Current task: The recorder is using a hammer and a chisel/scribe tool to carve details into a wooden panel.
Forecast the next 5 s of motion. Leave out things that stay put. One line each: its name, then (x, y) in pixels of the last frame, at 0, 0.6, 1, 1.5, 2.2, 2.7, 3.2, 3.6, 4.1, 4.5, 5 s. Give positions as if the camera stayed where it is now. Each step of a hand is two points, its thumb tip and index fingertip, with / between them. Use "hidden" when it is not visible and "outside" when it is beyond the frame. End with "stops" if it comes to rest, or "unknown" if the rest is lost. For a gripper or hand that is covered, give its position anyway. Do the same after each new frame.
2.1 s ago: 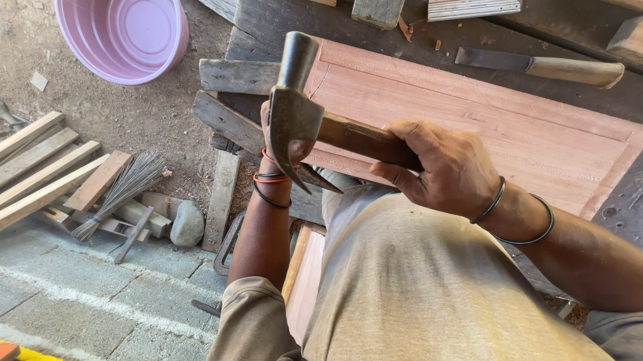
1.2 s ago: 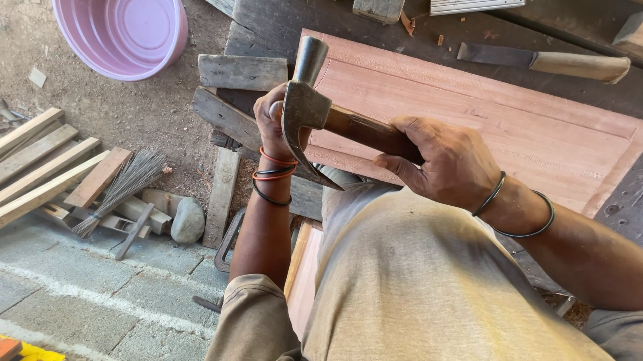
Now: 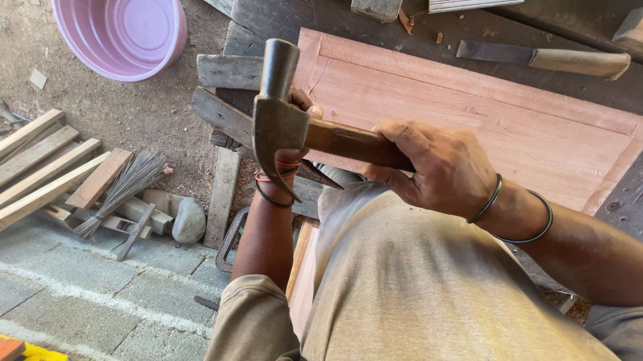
claw hammer with wooden handle: (334, 138) (340, 136) (337, 137) (343, 133) (347, 133) (347, 133) (330, 151) (334, 145) (351, 130) stops
chisel with round wooden handle: hidden hidden hidden hidden (276, 115) (276, 115) (292, 116) (299, 114) (266, 108) (282, 120) (281, 119)
left hand: (319, 126)/(310, 115) (325, 115)/(313, 120) (329, 114)/(314, 121) (323, 103)/(313, 107) (312, 110)/(302, 110) (316, 113)/(304, 108) (320, 109)/(306, 113) (325, 113)/(313, 118) (300, 105)/(289, 105) (318, 122)/(309, 104) (318, 123)/(309, 103)
right hand: (365, 174)/(381, 133) (374, 171)/(385, 135) (373, 173)/(384, 133) (372, 170)/(387, 134) (376, 171)/(385, 134) (375, 171)/(385, 135) (364, 185)/(375, 139) (367, 179)/(380, 138) (381, 169)/(392, 133) stops

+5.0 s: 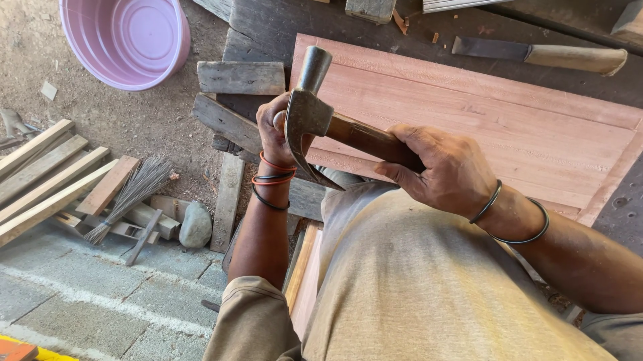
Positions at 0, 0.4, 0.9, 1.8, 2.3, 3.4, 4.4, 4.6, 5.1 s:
claw hammer with wooden handle: (352, 132) (350, 134) (337, 145) (348, 136) (349, 135) (347, 140) (343, 142) (336, 146) (338, 146)
left hand: (317, 123)/(308, 104) (319, 119)/(308, 106) (324, 118)/(312, 121) (319, 119)/(305, 117) (317, 117)/(306, 113) (321, 110)/(308, 109) (316, 125)/(307, 115) (323, 116)/(309, 121) (322, 117)/(311, 122)
right hand: (380, 169)/(391, 133) (378, 172)/(389, 136) (371, 179)/(380, 140) (377, 172)/(388, 136) (378, 173)/(389, 137) (376, 176)/(388, 139) (371, 179)/(382, 140) stops

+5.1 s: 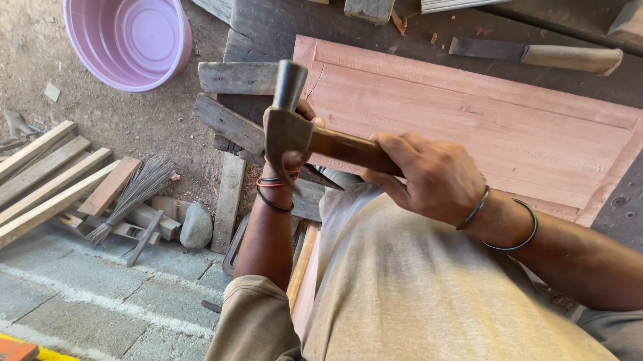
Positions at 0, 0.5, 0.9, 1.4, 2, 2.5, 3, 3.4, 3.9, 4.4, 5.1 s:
chisel with round wooden handle: hidden (277, 119) (279, 120) (276, 120) (273, 123) (272, 124) (270, 122) (271, 126) (271, 131) stops
left hand: (322, 118)/(311, 122) (313, 116)/(303, 114) (315, 117)/(305, 115) (312, 120)/(301, 117) (309, 128)/(297, 120) (306, 129)/(296, 119) (300, 124)/(291, 117) (326, 113)/(318, 113) (319, 126)/(311, 116) (307, 128)/(293, 126) (309, 127)/(298, 105)

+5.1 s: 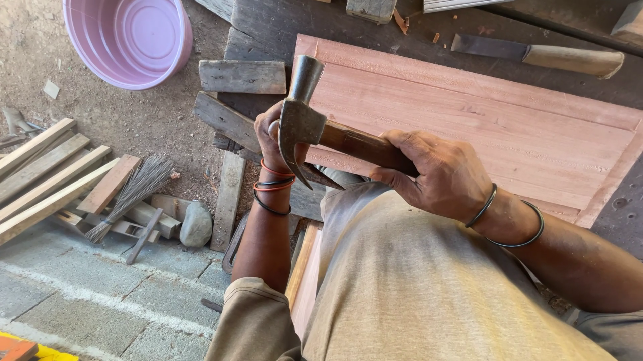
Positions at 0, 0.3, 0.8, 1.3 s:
left hand: (311, 125)/(300, 103) (310, 124)/(302, 113) (307, 122)/(299, 120) (312, 125)/(297, 123)

